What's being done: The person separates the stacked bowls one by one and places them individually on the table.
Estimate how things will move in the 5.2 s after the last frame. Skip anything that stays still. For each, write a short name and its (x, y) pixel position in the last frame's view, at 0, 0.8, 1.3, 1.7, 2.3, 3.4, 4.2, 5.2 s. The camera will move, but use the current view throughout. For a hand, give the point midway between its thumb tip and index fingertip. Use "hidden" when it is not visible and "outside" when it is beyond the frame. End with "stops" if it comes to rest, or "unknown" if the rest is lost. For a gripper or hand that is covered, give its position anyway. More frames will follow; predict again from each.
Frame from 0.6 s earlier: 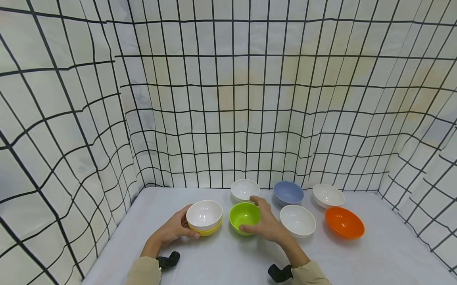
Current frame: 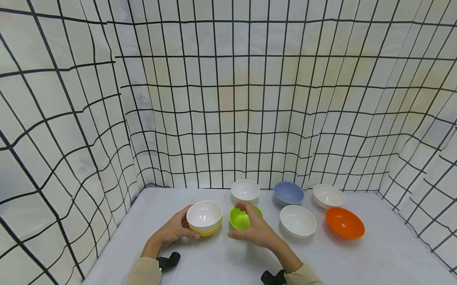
white bowl: (205, 216) (205, 216) (204, 216) (203, 215) (207, 211) (216, 208) (219, 210) (209, 225)
yellow bowl: (206, 227) (206, 227) (204, 228) (203, 227) (202, 225) (203, 221) (203, 207) (206, 199)
left hand: (193, 219) (193, 219) (193, 218) (193, 219) (192, 217) (193, 216) (195, 208) (194, 197)
right hand: (224, 216) (205, 212) (200, 214) (197, 215) (201, 209) (209, 206) (211, 209) (203, 222)

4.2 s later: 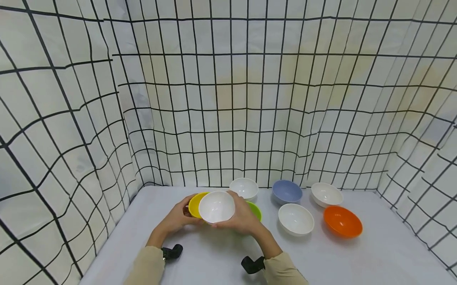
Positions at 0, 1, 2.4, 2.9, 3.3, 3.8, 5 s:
white bowl: (217, 208) (207, 223) (203, 223) stops
yellow bowl: (201, 206) (204, 197) (207, 192) stops
left hand: (193, 206) (193, 196) (195, 195) (194, 194) (193, 194) (192, 193) (185, 195)
right hand: (209, 208) (201, 221) (200, 222) (199, 220) (198, 220) (198, 220) (218, 203)

